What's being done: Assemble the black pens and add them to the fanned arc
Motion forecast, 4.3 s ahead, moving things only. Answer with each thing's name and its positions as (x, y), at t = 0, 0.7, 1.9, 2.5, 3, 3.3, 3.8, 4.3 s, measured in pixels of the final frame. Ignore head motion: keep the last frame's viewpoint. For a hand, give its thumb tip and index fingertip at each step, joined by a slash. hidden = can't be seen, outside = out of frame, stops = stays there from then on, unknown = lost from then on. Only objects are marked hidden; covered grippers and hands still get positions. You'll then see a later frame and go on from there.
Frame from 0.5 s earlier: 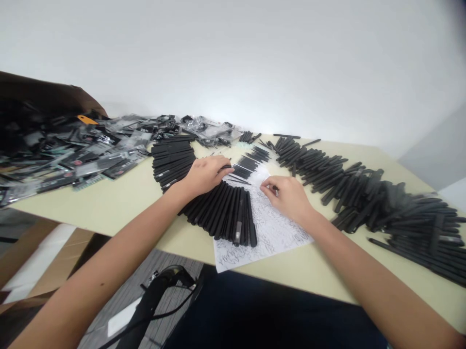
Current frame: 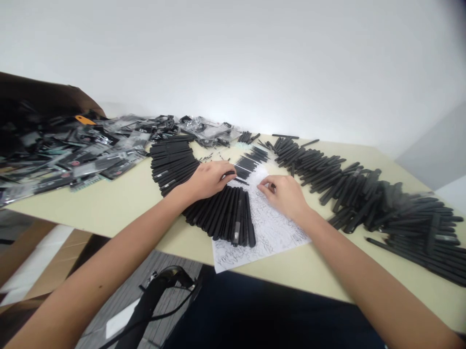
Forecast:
black pen: (228, 174) (226, 170) (221, 162) (222, 164) (223, 167) (226, 170) (231, 175) (231, 173)
left hand: (235, 175)/(235, 177) (232, 170)/(234, 172) (227, 163)/(227, 156) (230, 166)/(233, 166) (233, 169)/(234, 169) (235, 172)/(238, 170) (241, 181)/(245, 176) (238, 176)/(239, 174)
right hand: (260, 186)/(260, 187) (269, 187)/(258, 186) (278, 173)/(276, 174) (281, 170)/(278, 172) (281, 169)/(279, 172) (280, 170)/(279, 173) (268, 177)/(268, 182) (265, 180)/(265, 179)

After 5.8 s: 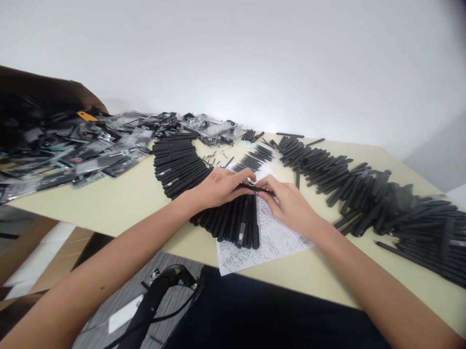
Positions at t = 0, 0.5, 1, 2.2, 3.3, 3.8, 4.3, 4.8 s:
black pen: (251, 188) (250, 187) (250, 172) (253, 174) (250, 178) (253, 179) (252, 185) (246, 186)
left hand: (253, 191)/(253, 181) (253, 191)/(251, 184) (245, 177)/(241, 171) (246, 178)/(239, 173) (246, 179)/(239, 178) (247, 182)/(238, 179) (248, 189)/(239, 185) (250, 192)/(244, 191)
right hand: (261, 193)/(256, 190) (261, 186)/(262, 196) (274, 173)/(273, 171) (269, 177)/(267, 174) (268, 179)/(267, 184) (266, 182)/(265, 183) (267, 179)/(284, 212) (257, 186)/(260, 205)

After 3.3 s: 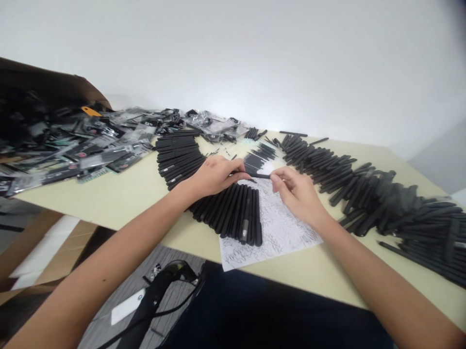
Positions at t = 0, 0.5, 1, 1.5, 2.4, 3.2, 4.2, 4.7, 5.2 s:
black pen: (254, 175) (256, 177) (256, 182) (250, 184) (274, 189) (260, 216) stops
left hand: (249, 177)/(242, 176) (251, 180)/(241, 176) (252, 186)/(242, 183) (254, 190)/(248, 189) (264, 218)/(274, 186) (258, 205)/(264, 181) (254, 184)/(253, 185) (246, 174)/(239, 179) (246, 174)/(247, 176)
right hand: (272, 177)/(271, 182) (270, 180)/(268, 181) (271, 177)/(287, 210) (260, 184)/(264, 203) (284, 163)/(282, 176) (257, 181)/(264, 184) (260, 189)/(261, 188) (296, 177)/(300, 177) unknown

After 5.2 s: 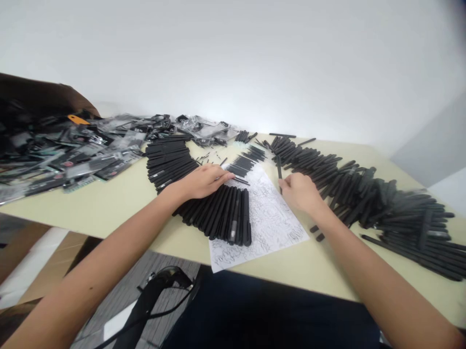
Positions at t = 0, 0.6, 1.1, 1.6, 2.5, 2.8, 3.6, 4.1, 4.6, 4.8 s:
black pen: (276, 174) (261, 172) (246, 175) (244, 180) (226, 166) (230, 169) (243, 185) stops
left hand: (234, 176)/(237, 178) (243, 184)/(247, 168) (241, 178)/(234, 163) (245, 186)/(241, 181) (235, 167)/(239, 162) (237, 170)/(242, 167) (242, 188)/(251, 183) (242, 184)/(244, 183) (240, 180)/(233, 186) (239, 180)/(227, 188)

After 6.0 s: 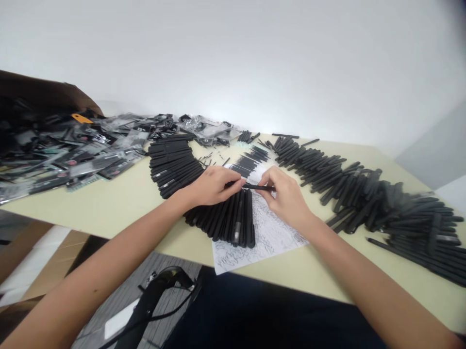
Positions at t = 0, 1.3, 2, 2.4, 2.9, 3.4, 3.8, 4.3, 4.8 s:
black pen: (251, 186) (232, 175) (227, 173) (222, 166) (220, 171) (223, 175) (224, 176) (225, 178) (228, 178)
thin pen refill: hidden (250, 179) (251, 178) (241, 181) stops
left hand: (244, 182)/(229, 191) (240, 177)/(245, 176) (240, 176)/(239, 176) (235, 169)/(232, 169) (228, 173)/(227, 175) (234, 180)/(231, 179) (235, 182)/(233, 180) (233, 182)/(237, 182) (230, 186)/(238, 181)
right hand: (260, 189)/(262, 188) (262, 182)/(259, 185) (265, 180)/(264, 186) (270, 178)/(269, 183) (271, 183)/(272, 188) (271, 189)/(271, 190) (270, 192)/(269, 193) (269, 190)/(268, 191) (265, 187)/(264, 190)

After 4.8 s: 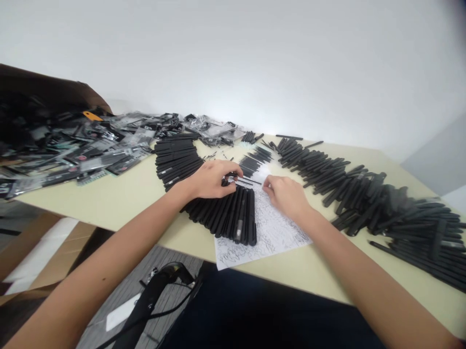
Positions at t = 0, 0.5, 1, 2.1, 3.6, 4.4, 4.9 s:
black pen: (231, 176) (224, 164) (225, 164) (231, 171) (250, 179) (252, 183) (252, 173)
left hand: (233, 184)/(241, 180) (231, 166)/(233, 159) (233, 167)/(234, 165) (241, 175)/(242, 175) (244, 183)/(250, 180) (248, 185)/(250, 181) (244, 176)/(244, 172)
right hand: (267, 187)/(266, 190) (278, 179)/(277, 179) (278, 181)/(276, 181) (266, 179)/(267, 184) (262, 185)/(263, 179) (259, 186)/(257, 188) (265, 178)/(265, 174)

